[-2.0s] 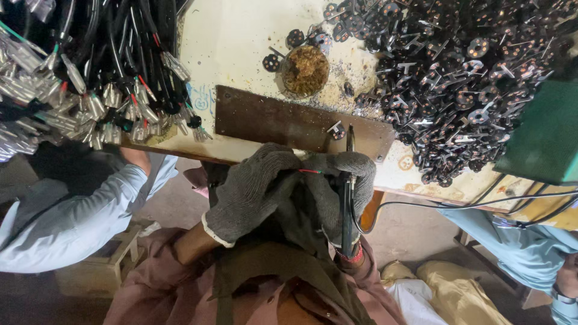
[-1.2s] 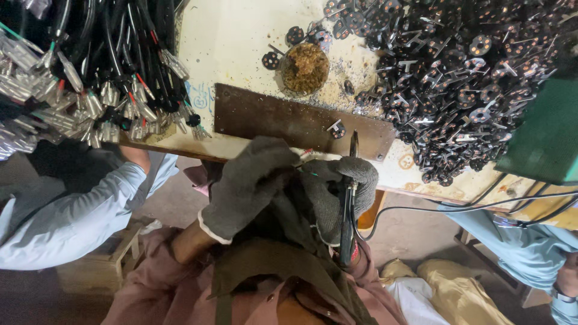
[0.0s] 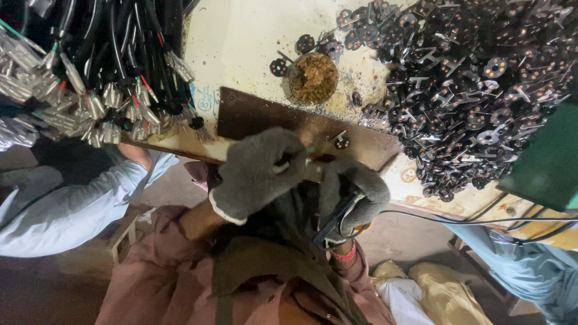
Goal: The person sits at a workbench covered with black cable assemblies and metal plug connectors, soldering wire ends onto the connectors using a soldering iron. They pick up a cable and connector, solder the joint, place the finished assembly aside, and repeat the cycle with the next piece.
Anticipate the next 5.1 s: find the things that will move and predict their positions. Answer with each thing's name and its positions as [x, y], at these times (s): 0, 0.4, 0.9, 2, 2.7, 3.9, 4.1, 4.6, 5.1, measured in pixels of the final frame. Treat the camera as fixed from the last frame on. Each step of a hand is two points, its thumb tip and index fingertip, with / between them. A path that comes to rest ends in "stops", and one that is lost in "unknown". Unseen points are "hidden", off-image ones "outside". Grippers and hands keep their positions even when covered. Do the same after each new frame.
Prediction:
soldering iron: [355, 200] [361, 177] [353, 201] [341, 195] [341, 194] [346, 187] [343, 187] [370, 214] [370, 212]
black cable with coloured wires: [284, 165] [264, 115] [222, 165] [226, 160] [225, 158] [228, 151] [229, 154] [216, 162] [218, 161]
round black connector with metal tab: [341, 142] [339, 141] [319, 138] [319, 136] [321, 135] [323, 130] [323, 130] [309, 149] [314, 149]
left hand: [301, 155]/[295, 150] [288, 101]/[281, 97] [312, 149]/[305, 145] [315, 161]/[318, 141] [313, 153]/[319, 137] [315, 147]/[315, 137] [316, 144]/[316, 136] [302, 158]/[302, 150] [309, 159]/[306, 152]
right hand: [330, 168]/[349, 167] [332, 144]/[357, 141] [345, 187]/[346, 176] [330, 185]/[338, 173] [327, 183]/[335, 171] [330, 179]/[341, 166] [327, 177]/[338, 163] [362, 196]/[376, 181] [358, 192]/[365, 187]

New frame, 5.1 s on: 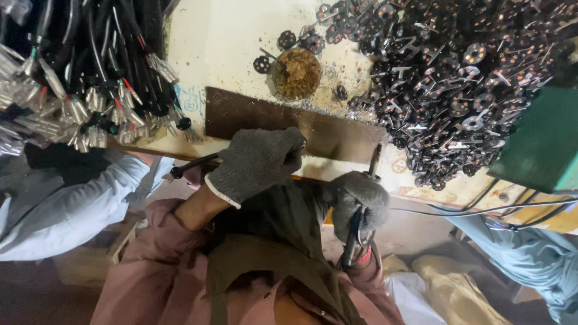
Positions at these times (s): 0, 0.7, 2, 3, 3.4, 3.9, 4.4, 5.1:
soldering iron: [362, 204] [347, 181] [333, 186] [347, 179] [335, 178] [337, 182] [340, 177] [344, 204]
black cable with coloured wires: [206, 160] [206, 177] [280, 162] [191, 120] [283, 152] [299, 154] [218, 169] [213, 158]
round black connector with metal tab: [302, 144] [303, 142] [289, 137] [293, 136] [294, 135] [312, 149] [314, 140] [311, 144]
left hand: [297, 153]/[294, 147] [300, 147]/[294, 142] [283, 165]/[284, 154] [282, 69]/[276, 59] [288, 154]/[285, 146] [303, 153]/[299, 143] [306, 149]/[303, 136] [305, 149]/[300, 139]
right hand: [349, 185]/[356, 179] [324, 156]/[337, 149] [297, 167]/[323, 153] [324, 152]/[342, 149] [316, 159]/[329, 150] [317, 161]/[331, 150] [314, 157]/[330, 144] [331, 180]/[335, 169]

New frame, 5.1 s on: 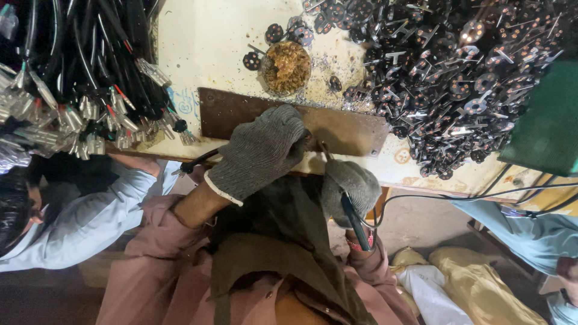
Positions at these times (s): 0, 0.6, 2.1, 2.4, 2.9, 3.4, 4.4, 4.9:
soldering iron: [345, 197] [338, 184] [329, 186] [333, 185] [337, 182] [342, 187] [345, 146] [360, 146]
black cable with coloured wires: [208, 156] [213, 157] [207, 164] [207, 162] [206, 155] [210, 158] [178, 164] [183, 160]
round black connector with metal tab: [306, 136] [307, 131] [304, 136] [303, 138] [303, 129] [306, 135] [274, 127] [274, 124]
left hand: [301, 143]/[294, 133] [302, 140]/[297, 128] [299, 143]/[291, 137] [297, 141]/[291, 134] [299, 135]/[294, 125] [299, 140]/[294, 130] [271, 128]/[261, 122] [272, 125]/[260, 121]
right hand: [330, 173]/[334, 162] [322, 171]/[327, 159] [314, 169]/[322, 160] [319, 165]/[323, 155] [319, 168]/[327, 158] [324, 172]/[342, 151] [335, 107]/[351, 85] [344, 121]/[352, 100]

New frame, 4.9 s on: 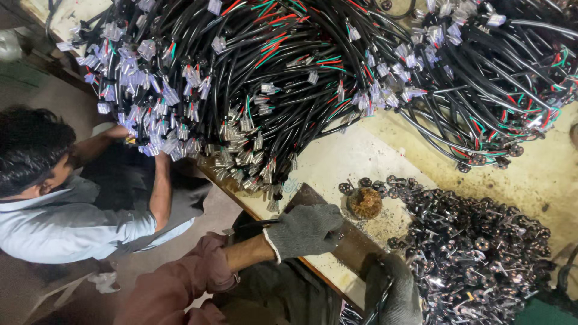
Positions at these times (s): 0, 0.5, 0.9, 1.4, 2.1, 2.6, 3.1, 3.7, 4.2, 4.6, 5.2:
soldering iron: [387, 291] [402, 316] outside [386, 318] [386, 310] [384, 308] [369, 318] [368, 314] [362, 321] [371, 312] [368, 309]
black cable with coloured wires: [260, 224] [273, 228] [286, 236] [335, 253] hidden hidden hidden hidden hidden hidden hidden
round black connector with metal tab: [338, 237] [345, 249] [355, 261] [378, 262] hidden hidden hidden hidden hidden hidden hidden
black cable with coloured wires: hidden hidden hidden hidden [290, 112] [287, 251] [322, 269] [324, 265] [323, 269] [320, 257] [327, 273]
left hand: [336, 236]/[330, 229] [341, 252]/[335, 245] [348, 265]/[345, 259] [334, 254]/[344, 242] [290, 135]/[295, 110] [305, 245]/[317, 225] [337, 271]/[340, 266] [332, 269]/[337, 259] [327, 269]/[334, 260] [326, 263]/[327, 257] [333, 277]/[336, 272]
right hand: [381, 265]/[392, 253] [390, 297]/[394, 287] [362, 299]/[369, 295] [381, 284]/[392, 286] [379, 279]/[391, 281] [379, 291]/[380, 289] [344, 279]/[338, 262] [346, 289]/[365, 288] [334, 288]/[363, 288] [342, 279]/[372, 278] [338, 287]/[368, 282]

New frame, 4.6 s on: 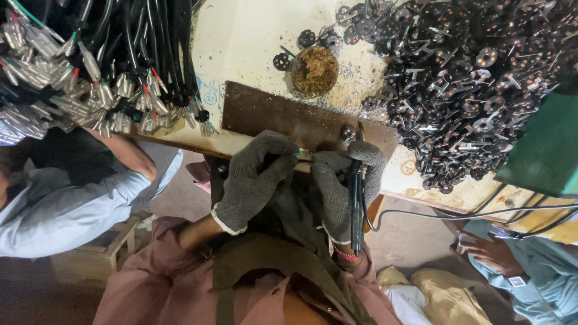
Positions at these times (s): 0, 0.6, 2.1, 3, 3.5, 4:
soldering iron: [358, 187] [351, 189] [368, 189] [354, 188] [365, 193] [363, 166]
black cable with coloured wires: [284, 156] [298, 169] [307, 172] [299, 180] [305, 175] [288, 81]
left hand: [292, 161]/[290, 154] [303, 174]/[307, 164] [314, 178]/[312, 169] [311, 187]/[311, 175] [317, 181]/[319, 175] [305, 77]/[295, 68]
right hand: [318, 166]/[351, 152] [315, 178]/[345, 161] [330, 173]/[365, 156] [321, 188]/[352, 161] [326, 179]/[362, 167] [340, 140]/[366, 135]

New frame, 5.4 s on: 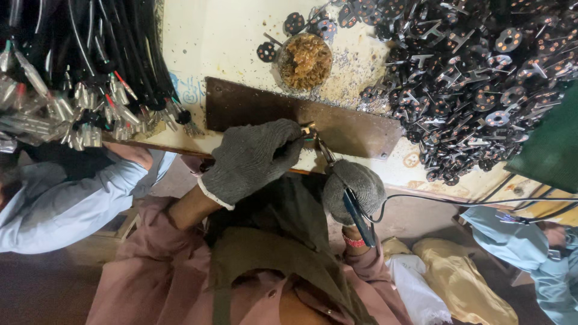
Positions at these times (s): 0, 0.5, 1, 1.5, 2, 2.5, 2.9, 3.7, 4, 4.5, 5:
soldering iron: [348, 194] [348, 192] [341, 192] [341, 191] [341, 192] [338, 187] [339, 189] [354, 194] [387, 229] [379, 215] [359, 183]
round black connector with metal tab: [309, 132] [309, 132] [311, 128] [311, 129] [311, 129] [311, 124] [311, 127] [314, 136] [300, 143] [310, 145] [312, 143]
left hand: [298, 145]/[296, 137] [301, 147]/[301, 135] [305, 146]/[304, 132] [306, 151]/[307, 138] [305, 149]/[305, 139] [306, 147]/[304, 138] [306, 147]/[302, 139] [306, 144]/[306, 136] [291, 154]/[290, 149] [305, 154]/[301, 151] [308, 155]/[301, 145]
right hand: [334, 183]/[343, 163] [331, 181]/[341, 163] [326, 179]/[335, 163] [324, 179]/[333, 166] [323, 177]/[333, 168] [320, 174]/[330, 167] [320, 173]/[330, 166] [346, 171]/[352, 161] [343, 190]/[350, 174] [351, 188]/[353, 175] [335, 165]/[347, 154]

